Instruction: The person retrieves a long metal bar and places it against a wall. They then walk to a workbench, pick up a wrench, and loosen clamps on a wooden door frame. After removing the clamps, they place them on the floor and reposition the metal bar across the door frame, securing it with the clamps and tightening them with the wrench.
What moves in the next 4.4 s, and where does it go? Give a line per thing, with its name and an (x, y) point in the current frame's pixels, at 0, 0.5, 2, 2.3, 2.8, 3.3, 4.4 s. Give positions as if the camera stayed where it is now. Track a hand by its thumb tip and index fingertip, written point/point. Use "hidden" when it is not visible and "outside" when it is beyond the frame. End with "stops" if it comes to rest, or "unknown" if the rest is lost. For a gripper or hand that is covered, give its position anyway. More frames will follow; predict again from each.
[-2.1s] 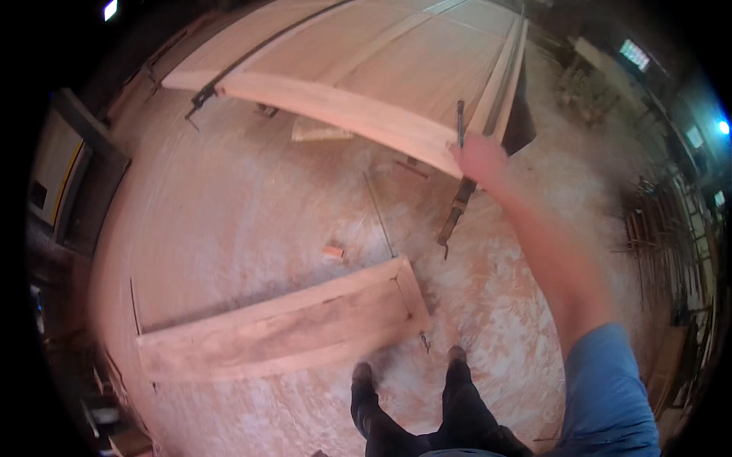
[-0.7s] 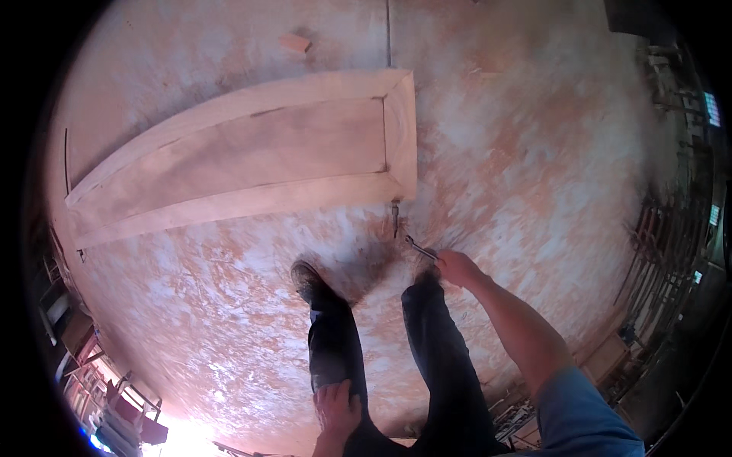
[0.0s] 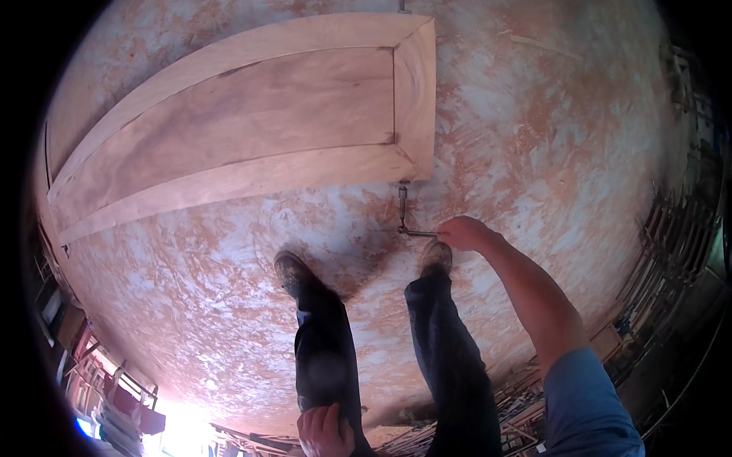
metal ring wrench: (423, 234) (427, 231) (381, 232) (399, 250) (434, 233) (395, 230) (433, 216)
left hand: (345, 420)/(336, 404) (344, 417)/(337, 402) (313, 423)/(310, 408) (319, 422)/(317, 408) (328, 416)/(326, 402) (318, 412)/(315, 398) (327, 419)/(324, 404)
right hand: (443, 238)/(444, 237) (446, 230)/(449, 230) (370, 227)/(371, 235) (407, 258)/(413, 260) (441, 245)/(442, 254) (388, 230)/(386, 240) (450, 223)/(454, 220)

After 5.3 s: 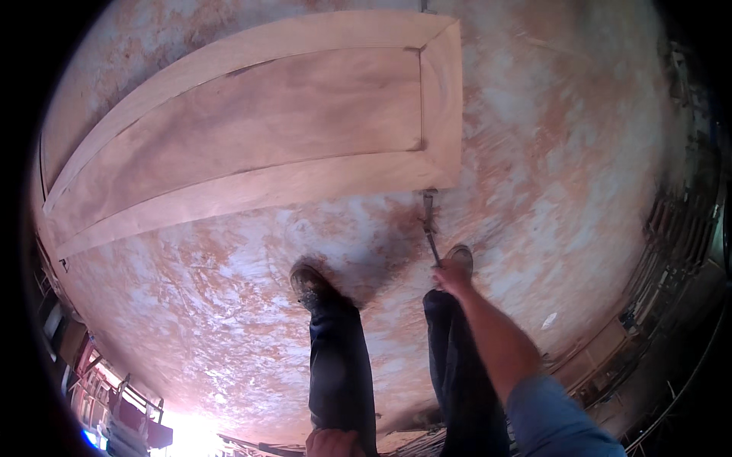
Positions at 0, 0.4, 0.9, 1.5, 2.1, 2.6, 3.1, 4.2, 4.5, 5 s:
metal ring wrench: (435, 251) (438, 225) (445, 245) (472, 187) (478, 179) (459, 180) (474, 180) (496, 205) (472, 227) (478, 238)
left hand: (358, 446)/(355, 433) (363, 444)/(361, 432) (372, 441)/(370, 429) (373, 438)/(371, 427) (377, 439)/(375, 427) (382, 435)/(380, 423) (385, 433)/(382, 421) (384, 435)/(385, 422) (379, 437)/(378, 424) (372, 439)/(372, 427)
right hand: (432, 268)/(432, 269) (453, 232)/(455, 234) (462, 267)/(463, 262) (482, 199)/(479, 204) (487, 199)/(484, 202) (471, 185)/(470, 185) (484, 188)/(480, 190) (470, 231)/(467, 233) (458, 243)/(455, 251) (456, 239)/(453, 248)

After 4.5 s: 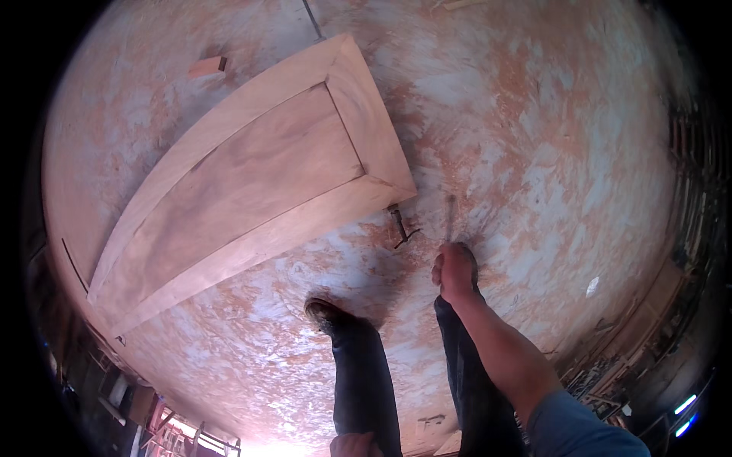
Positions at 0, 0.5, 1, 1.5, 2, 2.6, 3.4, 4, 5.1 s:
metal ring wrench: (450, 228) (460, 237) (448, 210) (402, 227) (391, 245) (426, 246) (425, 140) (421, 150) outside
narrow wooden door panel: (242, 181) (242, 181) (242, 181) (242, 181) (242, 181) (242, 181) (248, 187) (239, 198) (159, 224)
long metal bar clamp: (398, 221) (398, 221) (398, 221) (402, 216) (402, 217) (400, 220) outside stops
left hand: (374, 445)/(370, 433) (368, 446)/(365, 436) (365, 449)/(361, 439) (363, 453)/(358, 442) (359, 452)/(355, 441) (359, 449)/(355, 439) (367, 447)/(363, 435) (365, 448)/(361, 437) outside
right hand: (439, 249)/(438, 257) (439, 244)/(436, 254) (432, 228)/(434, 237) (417, 242)/(418, 237) (395, 258)/(394, 255) (414, 259)/(411, 263) (414, 151)/(414, 158) (416, 166)/(423, 174) outside

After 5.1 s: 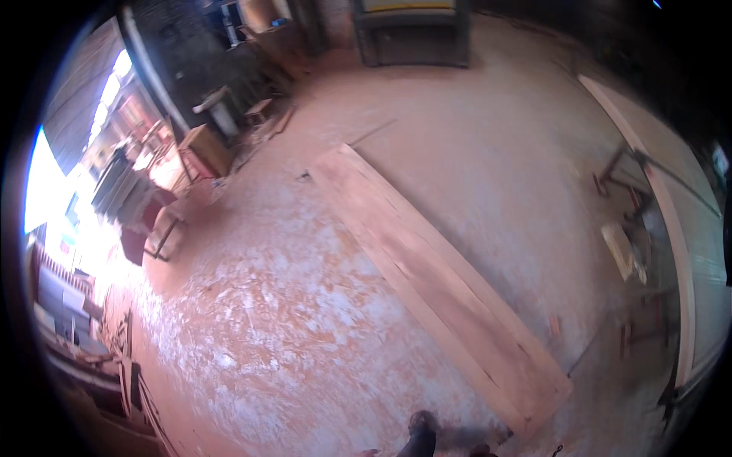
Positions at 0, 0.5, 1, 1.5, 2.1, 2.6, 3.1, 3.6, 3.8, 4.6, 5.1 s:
metal ring wrench: (557, 450) (507, 359) (386, 235) (285, 150) (293, 160) (301, 176) (303, 182) (299, 175) (295, 167) (294, 177) (301, 182)
long metal bar clamp: (360, 139) (360, 139) (360, 139) (360, 139) (360, 139) (360, 139) (309, 184) (305, 171) (302, 163) (303, 168) (306, 173)
left hand: outside/(376, 451) (287, 420)/(284, 418) (233, 316)/(235, 317) (211, 236)/(212, 241) (243, 162)/(245, 163) (250, 162)/(253, 161) (253, 158)/(256, 158) stops
right hand: outside (494, 371)/(490, 386) (378, 248)/(379, 252) (285, 153)/(283, 156) (293, 161)/(293, 163) (301, 175)/(303, 178) (304, 181)/(306, 185) (298, 174)/(298, 179) (294, 167)/(291, 168) (290, 177)/(288, 178) (298, 182)/(299, 185)

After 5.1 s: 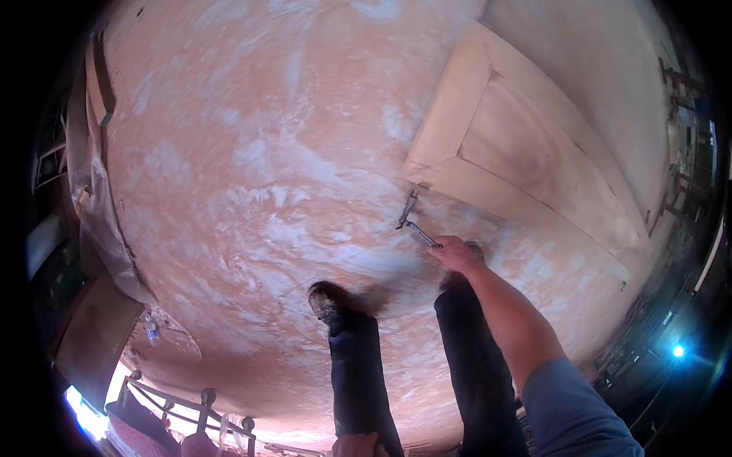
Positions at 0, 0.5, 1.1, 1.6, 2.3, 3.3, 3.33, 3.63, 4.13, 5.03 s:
metal ring wrench: (423, 235) (405, 247) (439, 206) (387, 181) (428, 210) (503, 223) (504, 223) (499, 217) (494, 232) (542, 268)
narrow wooden door panel: (543, 160) (543, 160) (543, 160) (543, 160) (543, 160) (512, 160) (513, 158) (503, 151) (495, 169) (570, 178)
long metal bar clamp: (411, 202) (412, 207) (413, 203) (401, 188) (407, 195) (385, 191) (385, 189) (387, 194) (357, 18) (579, 179)
left hand: (379, 446)/(375, 435) (389, 443)/(385, 432) (384, 444)/(381, 435) (380, 447)/(378, 438) (377, 449)/(376, 443) (393, 228)/(373, 206) (396, 219)/(376, 197) (383, 200)/(371, 192) (233, 148)/(235, 135) outside
right hand: (431, 250)/(435, 252) (396, 254)/(400, 259) (426, 218)/(427, 222) (379, 200)/(382, 206) (404, 212)/(397, 207) (497, 203)/(493, 199) (497, 206)/(493, 202) (495, 207)/(493, 204) (493, 218)/(489, 218) (533, 268)/(519, 281)

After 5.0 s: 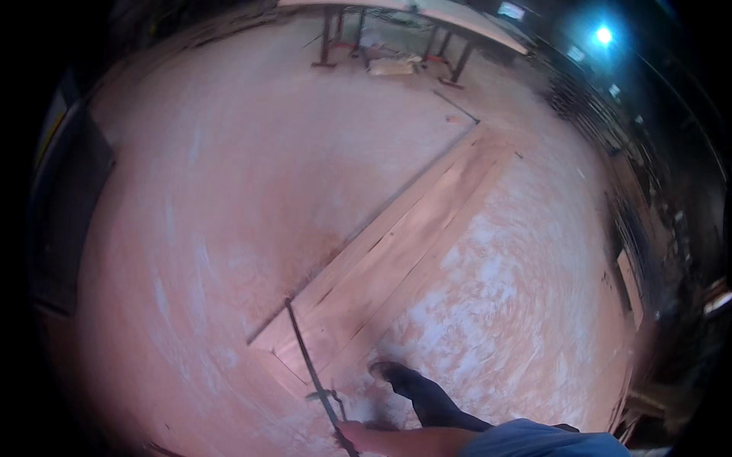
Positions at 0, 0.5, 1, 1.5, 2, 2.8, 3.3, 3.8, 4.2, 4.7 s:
metal ring wrench: (342, 411) (494, 385) (593, 299) hidden hidden hidden hidden hidden (620, 168) (594, 133)
long metal bar clamp: (315, 377) (517, 336) (600, 292) (641, 238) (634, 221) (649, 212) hidden hidden hidden hidden
left hand: outside outside (578, 312)/(593, 281) (616, 205)/(614, 198) (625, 176)/(625, 175) (635, 177)/(634, 177) (661, 183)/(662, 182) (597, 168)/(596, 172) (588, 153)/(584, 157) (562, 97)/(560, 102)
right hand: (333, 420)/(330, 430) (478, 390)/(468, 398) (590, 294)/(587, 292) (635, 244)/(630, 243) (623, 227)/(621, 223) (642, 211)/(641, 210) (671, 226)/(668, 226) (639, 201)/(639, 200) (619, 169)/(620, 171) (593, 135)/(594, 136)

